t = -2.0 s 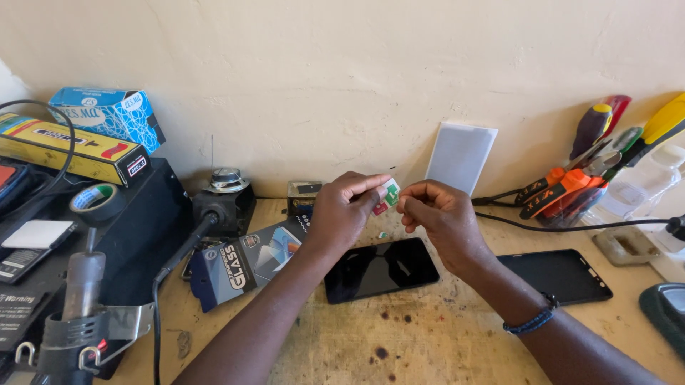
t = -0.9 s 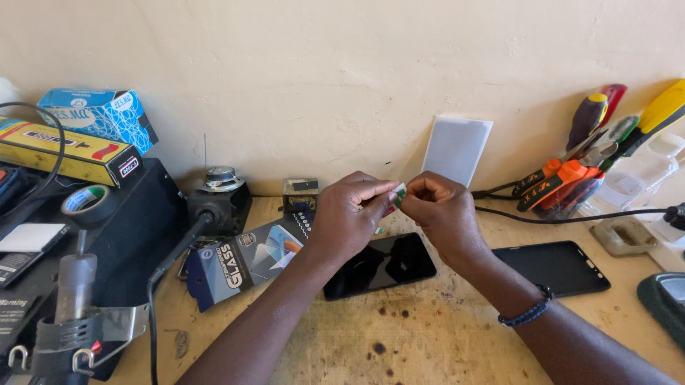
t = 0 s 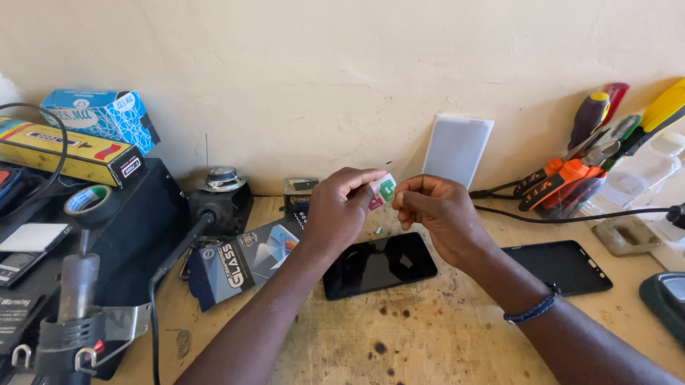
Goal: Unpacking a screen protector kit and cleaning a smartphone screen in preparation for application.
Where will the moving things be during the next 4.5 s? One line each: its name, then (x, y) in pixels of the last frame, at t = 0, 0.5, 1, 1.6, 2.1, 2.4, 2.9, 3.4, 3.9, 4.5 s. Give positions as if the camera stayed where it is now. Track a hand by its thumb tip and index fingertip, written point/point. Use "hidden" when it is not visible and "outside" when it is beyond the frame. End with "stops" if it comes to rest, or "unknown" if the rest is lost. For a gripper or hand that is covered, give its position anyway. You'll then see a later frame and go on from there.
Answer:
red and green wipe packet: (382, 192) (387, 198) (395, 196) (386, 198) (388, 199) (390, 201) (390, 201) (389, 201) (388, 199) (393, 203)
left hand: (374, 184)/(385, 168) (381, 188)/(392, 174) (393, 190)/(395, 175) (383, 188)/(388, 176) (385, 187)/(391, 177) (386, 189)/(393, 179) (387, 189)/(393, 178) (385, 188)/(393, 178) (385, 185)/(392, 175) (391, 192)/(395, 182)

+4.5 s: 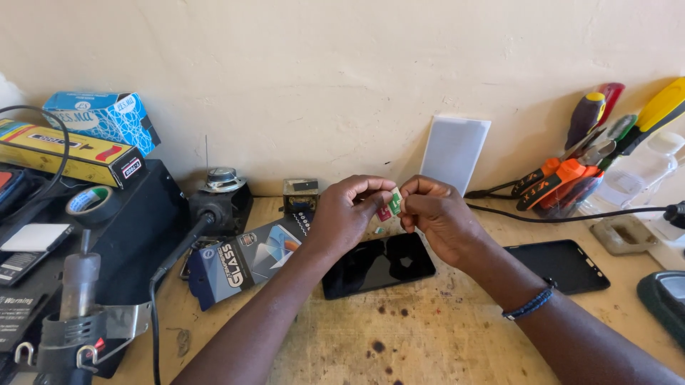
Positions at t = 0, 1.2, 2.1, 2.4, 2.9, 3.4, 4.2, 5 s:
red and green wipe packet: (391, 204) (395, 198) (394, 195) (399, 196) (398, 195) (401, 193) stops
left hand: (389, 193)/(393, 183) (391, 200)/(392, 200) (396, 203)/(395, 203) (400, 203)/(398, 199) (400, 204)/(400, 200) (402, 203)/(402, 203) (402, 193)/(400, 193) (399, 200)/(400, 197)

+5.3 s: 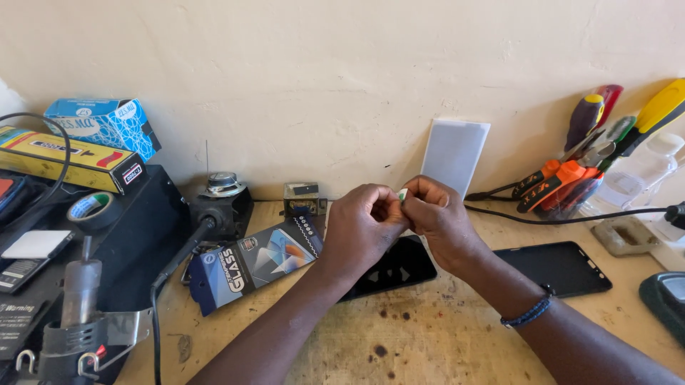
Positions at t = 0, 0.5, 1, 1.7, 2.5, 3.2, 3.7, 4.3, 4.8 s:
red and green wipe packet: (402, 196) (393, 191) (392, 189) (390, 196) (377, 228) stops
small white cleaning wipe: hidden (394, 191) (394, 192) (394, 190) (393, 188) (404, 186) (398, 193) (391, 188) (380, 194)
left hand: (398, 204)/(399, 201) (384, 195)/(387, 196) (385, 196)/(387, 198) (380, 190)/(383, 190) (389, 193)/(389, 197) (398, 230)/(395, 229) (401, 204)/(394, 191) (383, 193)/(385, 191) (374, 195)/(377, 195)
right hand: (406, 208)/(399, 205) (410, 191)/(406, 187) (391, 196)/(395, 179) (399, 192)/(396, 189) (401, 187)/(400, 189) (409, 183)/(410, 183) (401, 192)/(400, 188) (403, 190)/(398, 190) (382, 206)/(389, 184)

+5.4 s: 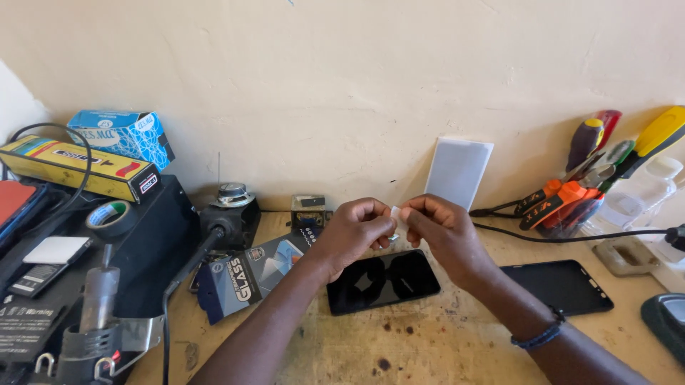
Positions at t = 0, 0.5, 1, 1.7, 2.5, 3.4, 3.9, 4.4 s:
small white cleaning wipe: (395, 212) (395, 228) (396, 250) (385, 269) (409, 267) (394, 249) (372, 273) (410, 260)
left hand: (394, 219)/(395, 222) (394, 228)/(397, 244) (398, 255)/(386, 261) (389, 264)/(382, 265) (392, 294)/(388, 253) (331, 318)/(365, 263) (341, 316)/(371, 259) (340, 313)/(370, 259)
right hand: (405, 212)/(397, 213) (404, 227)/(401, 229) (405, 244)/(401, 242) (393, 311)/(383, 266) (408, 327)/(408, 268) (385, 309)/(389, 250) (378, 331)/(373, 271) (409, 325)/(411, 266)

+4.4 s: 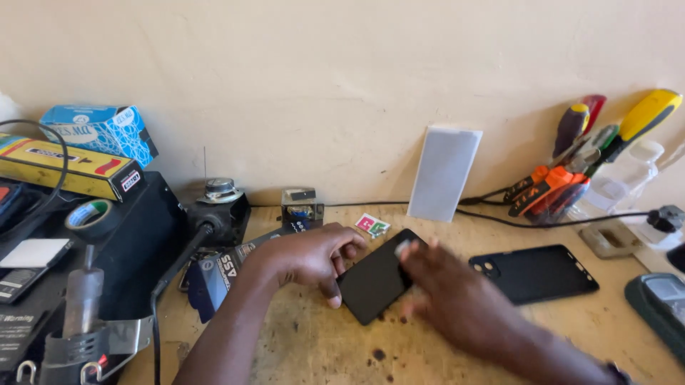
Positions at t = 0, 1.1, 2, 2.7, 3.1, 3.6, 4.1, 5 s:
small white cleaning wipe: (404, 248) (360, 282) (335, 285) (363, 297) (349, 313) (394, 236) (381, 255) hidden
left hand: (336, 304)/(364, 249) (334, 294)/(367, 248) (331, 262)/(358, 255) (341, 251)/(369, 249) (350, 252)/(370, 248) (343, 243)/(370, 225) (348, 243)/(356, 212) (350, 239)/(359, 215)
right hand: (405, 313)/(405, 254) (393, 342)/(364, 286) (367, 338)/(338, 288) (398, 336)/(366, 297) (385, 360)/(352, 320) (400, 276)/(391, 240) (397, 297)/(382, 261) (380, 295)/(374, 260)

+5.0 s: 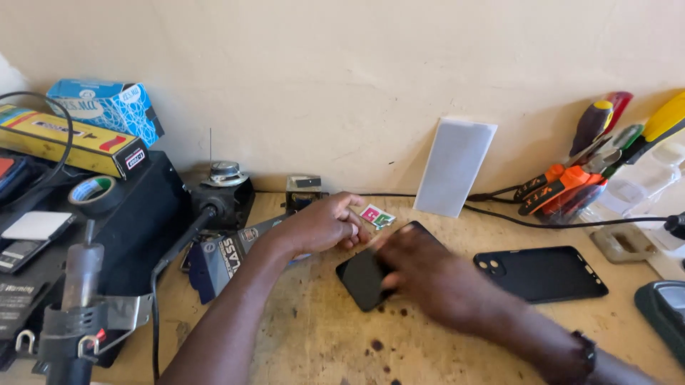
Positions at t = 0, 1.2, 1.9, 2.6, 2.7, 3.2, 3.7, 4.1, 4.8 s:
small white cleaning wipe: hidden (386, 254) (416, 228) (407, 246) (417, 226) (361, 256) (405, 253) (410, 261) (384, 273)
left hand: (355, 229)/(365, 204) (369, 236)/(378, 241) (372, 257)/(377, 243) (345, 306)/(367, 231) (347, 302)/(369, 227) (337, 292)/(369, 231) stops
right hand: (382, 286)/(378, 250) (398, 308)/(388, 256) (419, 270)/(417, 240) (419, 283)/(406, 248) (416, 271)/(413, 227) (374, 306)/(360, 259) (419, 287)/(406, 254) (425, 286)/(410, 262) (420, 310)/(387, 274)

